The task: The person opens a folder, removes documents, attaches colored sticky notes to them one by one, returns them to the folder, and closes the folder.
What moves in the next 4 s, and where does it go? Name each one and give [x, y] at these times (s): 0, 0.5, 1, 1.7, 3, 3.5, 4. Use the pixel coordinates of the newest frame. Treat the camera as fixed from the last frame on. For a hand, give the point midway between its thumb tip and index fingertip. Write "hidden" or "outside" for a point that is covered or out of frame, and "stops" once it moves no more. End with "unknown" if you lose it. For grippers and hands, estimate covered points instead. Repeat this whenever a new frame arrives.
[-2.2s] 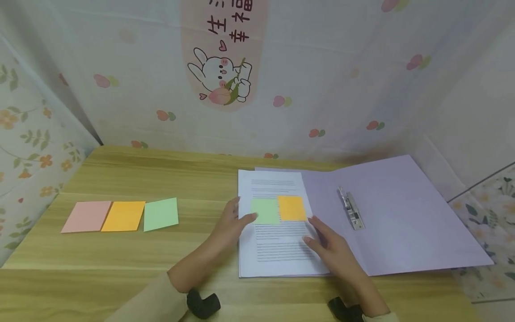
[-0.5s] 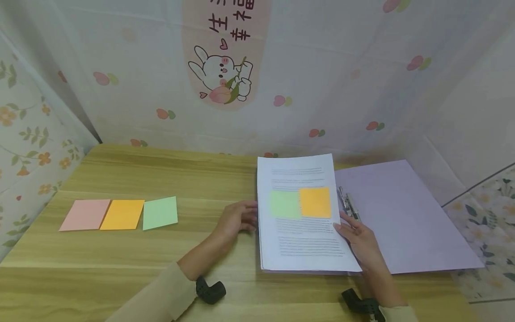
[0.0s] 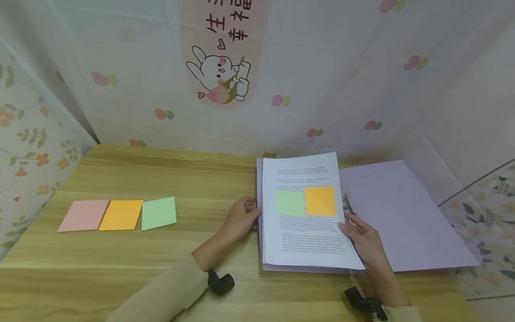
stack of printed documents with sticky notes: [307, 213] [314, 213] [320, 213] [316, 213] [301, 215] [295, 218] [291, 220]
purple folder with metal clip: [351, 215] [331, 218] [290, 218] [256, 221] [242, 223] stops
left hand: [261, 205] [245, 203] [211, 194] [167, 179] [149, 172] [147, 181] [147, 181]
right hand: [346, 217] [354, 217] [360, 218] [355, 217] [339, 218] [333, 219] [328, 221]

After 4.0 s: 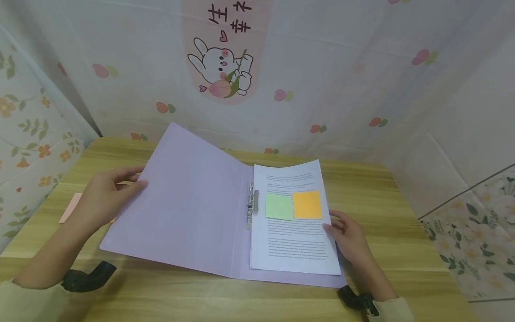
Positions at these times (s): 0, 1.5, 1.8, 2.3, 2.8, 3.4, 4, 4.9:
left hand: [148, 175] [262, 226] [263, 206] [257, 186] [258, 183] [258, 202] [253, 215] [253, 219]
right hand: [329, 218] [312, 243] [312, 243] [313, 243] [313, 243] [312, 243] [312, 242] [318, 246]

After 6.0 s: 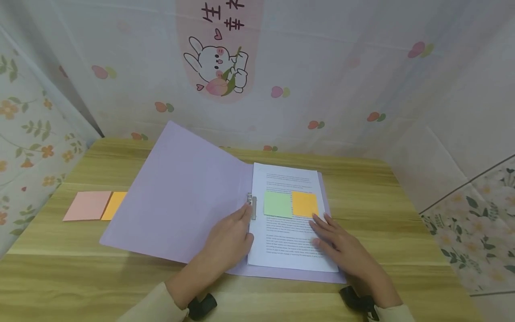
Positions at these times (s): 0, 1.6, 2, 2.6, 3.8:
left hand: [251, 219] [187, 195] [135, 178] [186, 160] unknown
right hand: [314, 232] [312, 238] [312, 238] [324, 234] unknown

